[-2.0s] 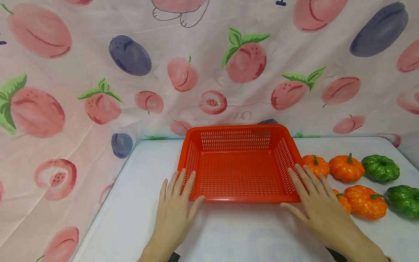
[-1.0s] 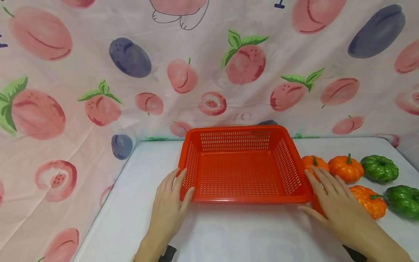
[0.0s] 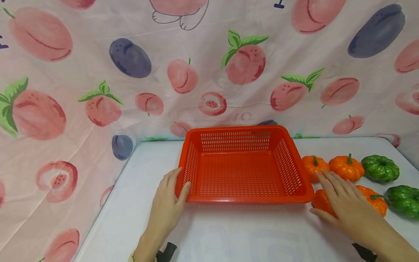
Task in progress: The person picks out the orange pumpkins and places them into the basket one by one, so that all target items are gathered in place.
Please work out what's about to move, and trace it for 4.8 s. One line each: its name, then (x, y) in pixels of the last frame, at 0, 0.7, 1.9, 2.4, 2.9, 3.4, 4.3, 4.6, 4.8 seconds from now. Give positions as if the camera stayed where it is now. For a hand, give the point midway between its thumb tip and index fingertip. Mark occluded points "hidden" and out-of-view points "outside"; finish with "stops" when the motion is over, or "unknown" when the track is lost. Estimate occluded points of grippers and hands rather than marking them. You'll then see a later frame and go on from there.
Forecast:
small orange pumpkin: (325, 203) (325, 203) (326, 203) (324, 202) (324, 201) (325, 194) (325, 184) (325, 180) (325, 177)
right hand: (312, 192) (315, 191) (318, 199) (319, 199) (320, 198) (316, 193) (318, 186) (318, 182) (317, 178)

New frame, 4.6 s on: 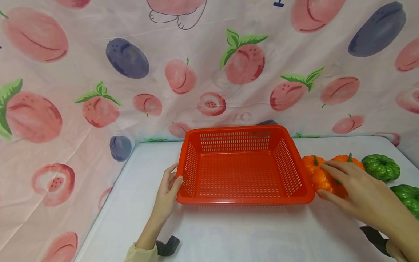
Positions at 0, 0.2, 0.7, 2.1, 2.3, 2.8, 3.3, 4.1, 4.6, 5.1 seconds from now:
small orange pumpkin: (328, 182) (327, 179) (324, 175) (305, 167) (300, 166) (291, 164) (280, 164) (268, 164) (261, 163) (256, 163)
right hand: (318, 182) (317, 178) (315, 175) (297, 166) (291, 164) (282, 163) (272, 163) (261, 164) (254, 165) (249, 164)

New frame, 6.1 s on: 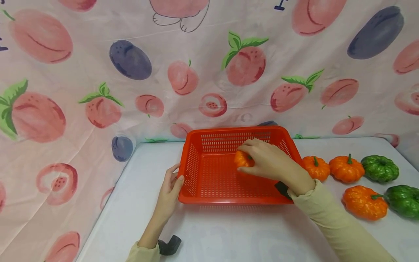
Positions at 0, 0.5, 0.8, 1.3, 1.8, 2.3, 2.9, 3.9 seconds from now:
small orange pumpkin: (246, 160) (240, 159) (238, 156) (234, 153) (230, 153) (228, 153) stops
right hand: (240, 161) (234, 159) (232, 157) (229, 154) (225, 153) (223, 153) (222, 153) (220, 156)

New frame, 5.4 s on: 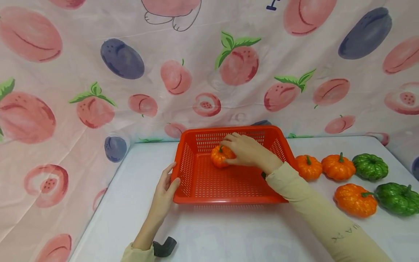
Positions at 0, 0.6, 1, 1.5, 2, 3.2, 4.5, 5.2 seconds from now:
right hand: (223, 153) (229, 154) (233, 154) (238, 153) (244, 150) (256, 146) (275, 148) (282, 151)

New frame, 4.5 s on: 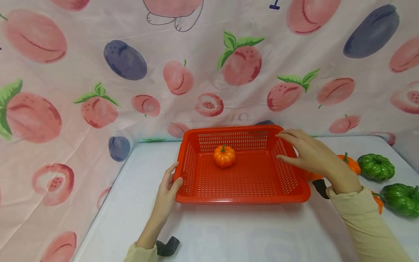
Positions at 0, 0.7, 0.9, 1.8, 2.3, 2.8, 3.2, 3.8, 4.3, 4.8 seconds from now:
right hand: (278, 148) (285, 151) (286, 151) (292, 152) (296, 152) (298, 152) (300, 152) (301, 153) (302, 158) (302, 163)

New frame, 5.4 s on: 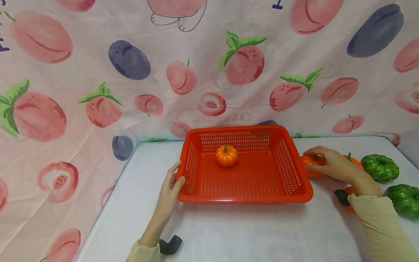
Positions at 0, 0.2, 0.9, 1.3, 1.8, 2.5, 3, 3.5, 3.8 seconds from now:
small orange pumpkin: (314, 164) (314, 164) (313, 163) (313, 159) (313, 155) (310, 149) (311, 144) (304, 141) (300, 141)
right hand: (304, 161) (304, 161) (304, 160) (305, 156) (303, 154) (302, 148) (303, 145) (296, 141) (292, 141)

